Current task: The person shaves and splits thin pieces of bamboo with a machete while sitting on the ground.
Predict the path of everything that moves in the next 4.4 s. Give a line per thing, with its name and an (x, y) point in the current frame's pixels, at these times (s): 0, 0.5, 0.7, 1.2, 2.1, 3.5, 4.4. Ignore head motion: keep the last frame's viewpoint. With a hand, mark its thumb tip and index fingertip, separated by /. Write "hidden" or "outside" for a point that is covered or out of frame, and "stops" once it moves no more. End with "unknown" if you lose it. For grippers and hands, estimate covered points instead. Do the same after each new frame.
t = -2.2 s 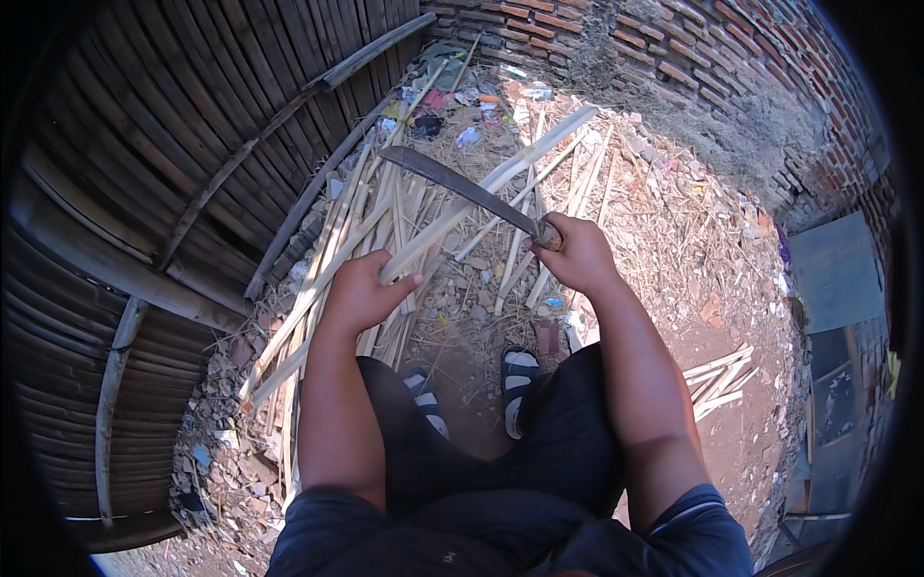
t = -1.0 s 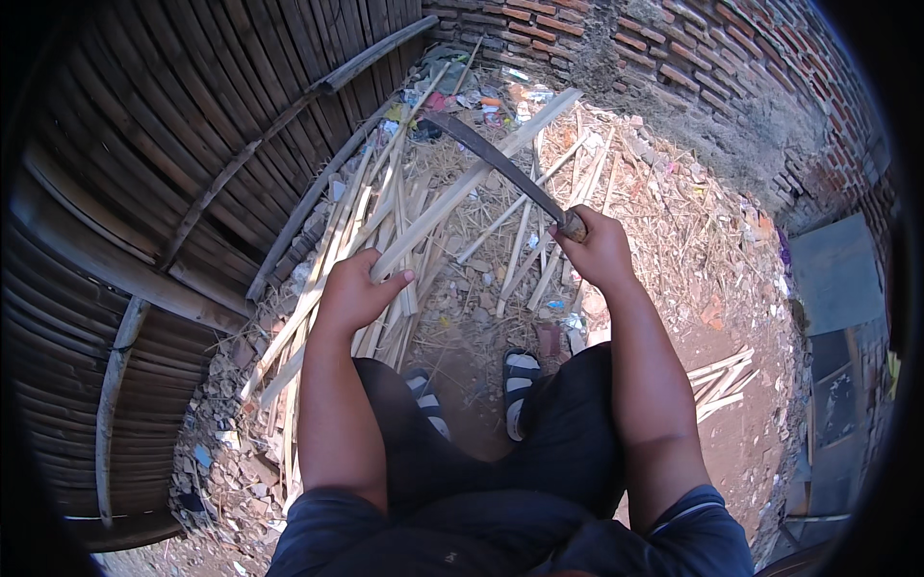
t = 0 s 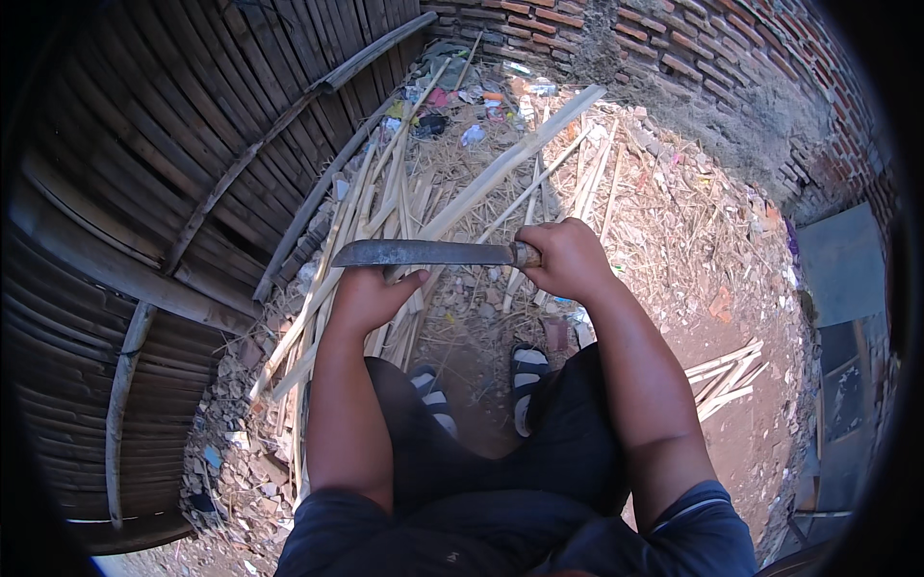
machete with wooden handle: (436, 254) (472, 199) (432, 253) (492, 174) (443, 244) (473, 204) (508, 162)
wide pale bamboo strip: (436, 228) (439, 228) (435, 230) (435, 224) (427, 214) (419, 216) (417, 215)
left hand: (426, 272)/(402, 258) (428, 275)/(403, 264) (423, 270)/(397, 252) (423, 271)/(398, 264) (411, 260)/(388, 244) (408, 259)/(384, 256) (406, 258)/(382, 257)
right hand: (527, 263)/(526, 240) (540, 243)/(550, 227) (521, 266)/(520, 242) (551, 233)/(559, 215) (533, 259)/(532, 236) (545, 248)/(551, 225) (560, 226)/(570, 211)

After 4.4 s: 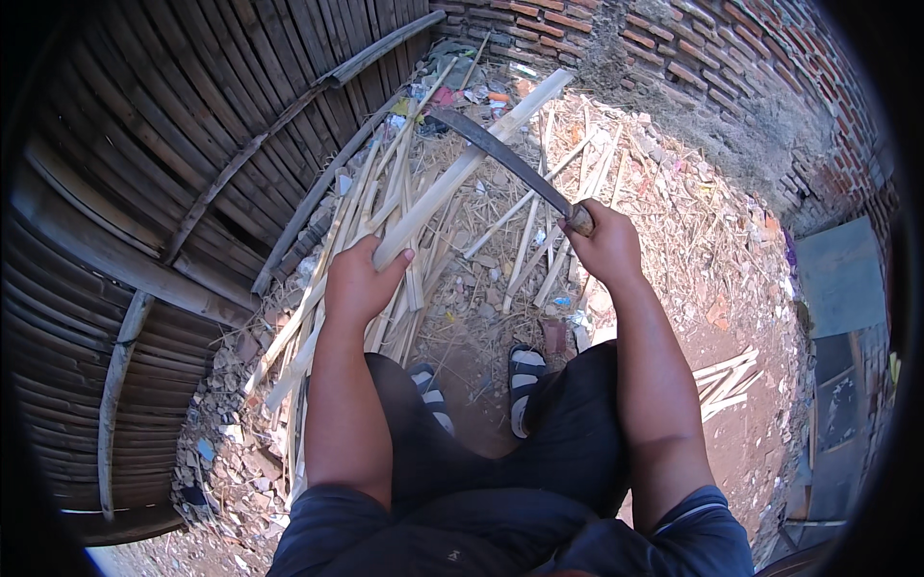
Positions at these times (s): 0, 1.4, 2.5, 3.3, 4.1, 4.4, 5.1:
machete with wooden handle: (514, 163) (479, 195) (525, 158) (493, 178) (452, 229) (524, 160) (516, 163)
right hand: (564, 229)/(574, 214) (553, 242)/(560, 224) (562, 224)/(573, 213) (547, 237)/(559, 219) (535, 256)/(537, 231) (560, 228)/(574, 213) (562, 230)/(573, 212)

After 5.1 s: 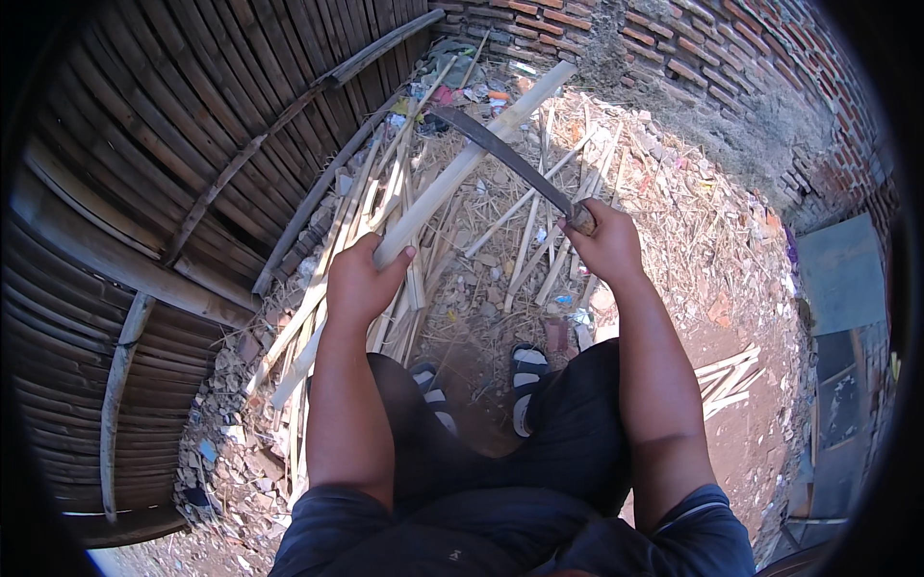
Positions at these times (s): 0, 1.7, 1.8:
machete with wooden handle: (515, 162) (476, 194) (488, 184)
right hand: (562, 229)/(574, 210) (552, 242)/(556, 219) (556, 238)/(562, 215)

